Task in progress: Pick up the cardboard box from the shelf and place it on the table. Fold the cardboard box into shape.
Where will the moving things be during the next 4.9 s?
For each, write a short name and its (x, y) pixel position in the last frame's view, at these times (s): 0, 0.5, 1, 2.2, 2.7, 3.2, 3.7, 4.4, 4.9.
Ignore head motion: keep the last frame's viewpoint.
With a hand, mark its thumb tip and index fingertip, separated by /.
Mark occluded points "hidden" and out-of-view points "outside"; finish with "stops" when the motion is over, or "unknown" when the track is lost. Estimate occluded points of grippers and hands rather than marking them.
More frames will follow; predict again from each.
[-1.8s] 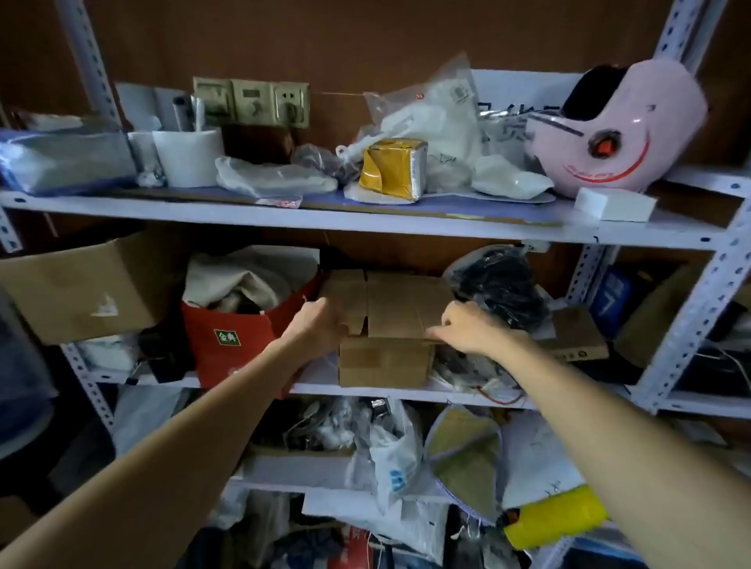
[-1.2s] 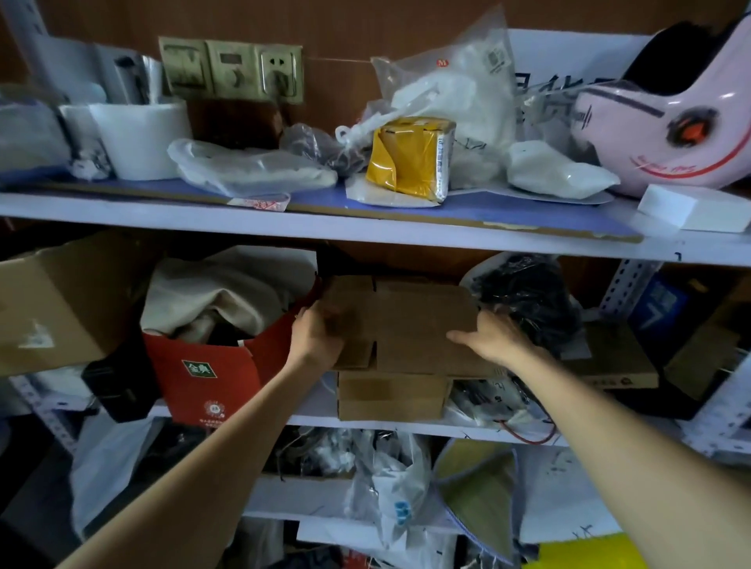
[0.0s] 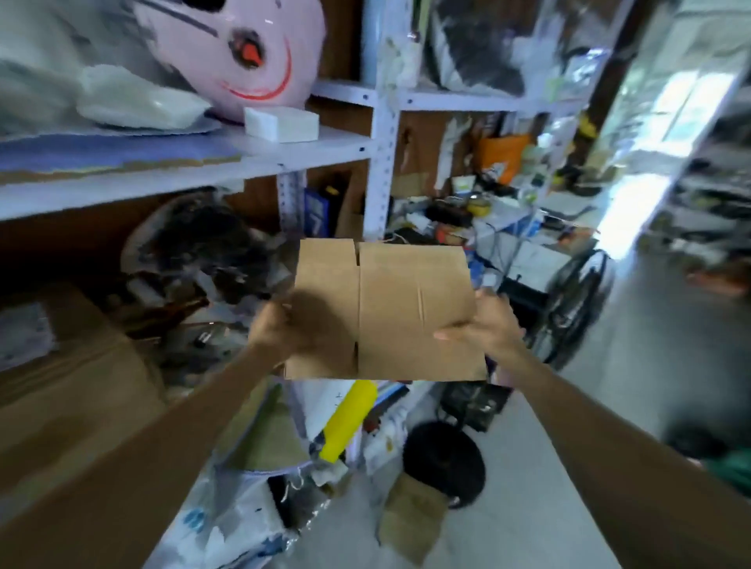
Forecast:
brown cardboard box: (385, 312) outside outside hidden hidden outside outside outside outside
left hand: (312, 339)/(300, 317) outside outside unknown
right hand: (432, 334)/(467, 303) outside unknown

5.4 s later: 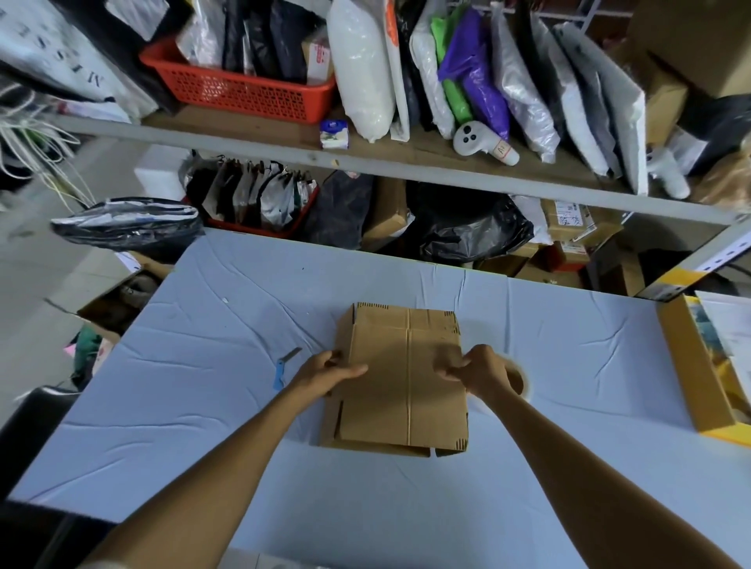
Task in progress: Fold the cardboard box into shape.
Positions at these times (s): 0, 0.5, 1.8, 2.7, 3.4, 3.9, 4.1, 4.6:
brown cardboard box: (399, 379) (388, 377) (395, 346) (398, 336) (393, 343) (382, 362) (385, 369) (388, 370)
left hand: (366, 367)/(342, 355) (356, 365)/(337, 338) (342, 296)/(342, 306) (348, 315)/(331, 280) (348, 316)/(351, 298) (334, 343)/(335, 322) (335, 355)/(336, 332) (335, 355)/(339, 332)
right hand: (437, 370)/(462, 366) (418, 371)/(446, 360) (449, 308)/(445, 304) (451, 339)/(457, 282) (443, 322)/(446, 307) (438, 350)/(437, 337) (438, 360)/(442, 343) (438, 361)/(446, 342)

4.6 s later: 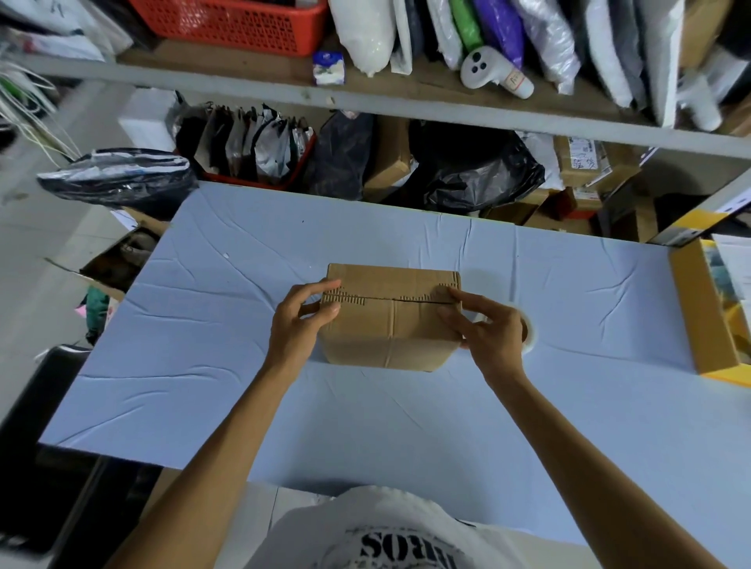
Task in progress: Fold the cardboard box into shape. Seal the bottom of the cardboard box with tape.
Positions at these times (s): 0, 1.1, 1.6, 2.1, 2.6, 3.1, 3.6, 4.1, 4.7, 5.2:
roll of clear tape: (510, 332) (510, 332) (503, 333) (503, 324) (498, 219) (455, 241) (441, 254) (448, 242) (479, 244) (484, 251)
left hand: (337, 303)/(341, 280) (340, 298)/(339, 281) (341, 295)/(339, 266) (342, 295)/(340, 255) (389, 235)/(386, 188) (393, 230)/(396, 218) (374, 253)/(383, 239) (392, 241)/(392, 238) (346, 195)/(351, 200) (343, 191)/(354, 192)
right hand: (442, 307)/(450, 288) (448, 309)/(450, 289) (524, 344)/(508, 320) (492, 335)/(496, 319) (507, 217)/(504, 218) (465, 233)/(456, 235) (475, 255)/(454, 246) (468, 255)/(452, 231) (427, 231)/(473, 240) (487, 242)/(497, 249)

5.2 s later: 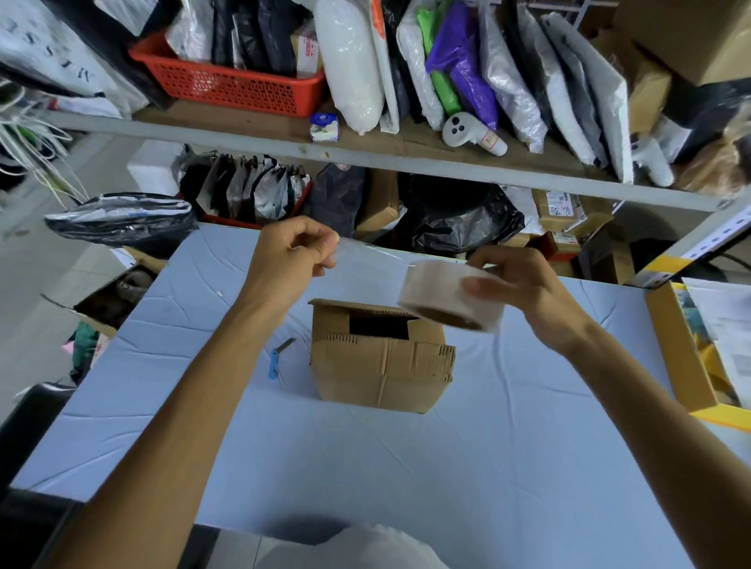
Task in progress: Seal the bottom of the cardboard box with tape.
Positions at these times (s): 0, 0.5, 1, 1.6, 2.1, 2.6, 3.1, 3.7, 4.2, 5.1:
roll of clear tape: (453, 296) (457, 295) (498, 322) (518, 339) (498, 367) (488, 363) (514, 339) (528, 360) (511, 373) (512, 371)
left hand: (331, 239)/(340, 240) (335, 262)/(333, 262) (325, 295)/(325, 289) (314, 308)/(317, 300) (320, 327)/(312, 326) (313, 325)/(305, 321) (301, 298)/(301, 299) (291, 315)/(293, 313) (310, 327)/(297, 310) (323, 333)/(311, 323)
right hand: (459, 287)/(468, 293) (447, 292)/(443, 285) (443, 313)/(482, 307) (464, 328)/(503, 332) (442, 343)/(493, 345) (435, 340)/(486, 346) (484, 326)/(505, 330) (468, 345)/(515, 336) (454, 351)/(473, 328) (453, 351)/(479, 330)

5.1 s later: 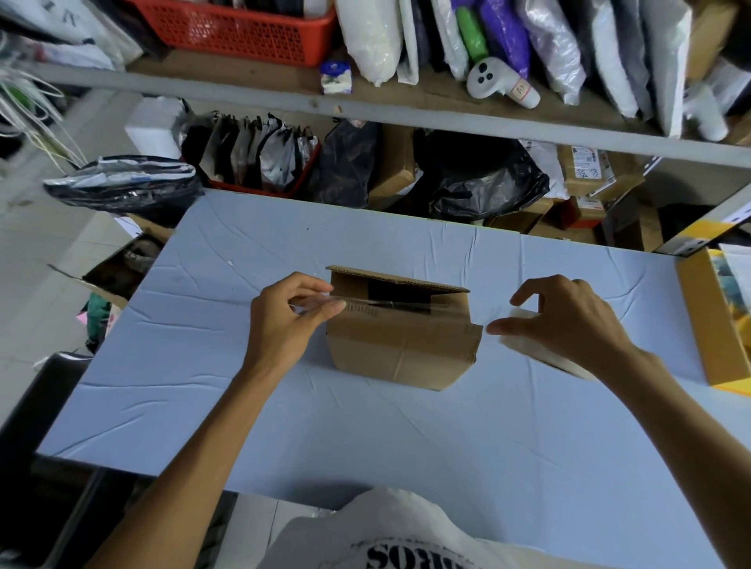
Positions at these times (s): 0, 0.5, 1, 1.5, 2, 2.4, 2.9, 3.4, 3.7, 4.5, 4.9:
roll of clear tape: (547, 343) (549, 335) (544, 337) (543, 340) (536, 322) (532, 314) (530, 318) (526, 324) stops
left hand: (344, 303)/(331, 292) (343, 296)/(330, 264) (343, 294)/(346, 285) (347, 286)/(344, 288) (345, 288)/(344, 291) (344, 286)/(341, 284) (340, 291)/(332, 289) (332, 293)/(331, 293) (333, 292)/(313, 267) (345, 290)/(337, 301) (357, 285)/(336, 292)
right hand: (483, 321)/(508, 300) (490, 331)/(471, 272) (490, 330)/(465, 296) (483, 308)/(477, 295) (473, 298)/(502, 290) (468, 295)/(498, 282) (465, 300)/(497, 285) (465, 300)/(496, 289) (466, 301)/(491, 283) (467, 303)/(491, 287) (472, 302)/(494, 289)

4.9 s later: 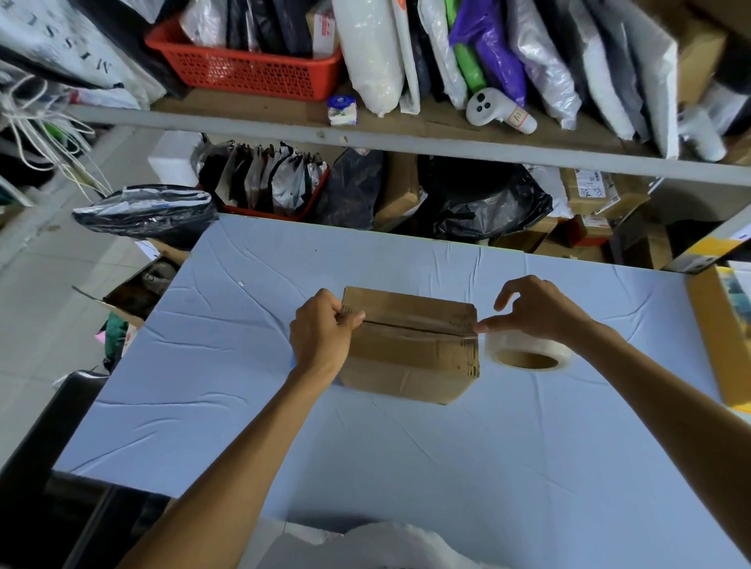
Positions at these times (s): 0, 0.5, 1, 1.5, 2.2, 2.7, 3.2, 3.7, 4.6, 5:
brown cardboard box: (410, 345) (408, 333) (400, 329) (387, 325) (393, 325) (396, 326) (396, 322) stops
roll of clear tape: (528, 347) (521, 359) (502, 343) (508, 352) (521, 364) (519, 360) (527, 351) (525, 366) (527, 381) (527, 371)
left hand: (360, 306)/(340, 312) (361, 295)/(346, 298) (351, 287)/(342, 286) (334, 281)/(331, 280) (407, 302)/(408, 284) (444, 343)/(451, 315) (438, 347)/(461, 305) (436, 343)/(463, 303) (428, 343)/(460, 303) (429, 345)/(460, 302)
right hand: (472, 322)/(494, 308) (471, 325)/(493, 327) (488, 313)/(495, 336) (491, 324)/(491, 327) (482, 342)/(495, 339) (482, 338)/(498, 334) (501, 325)/(501, 316) (500, 334)/(504, 332) (515, 353)/(503, 356) (511, 345)/(512, 349)

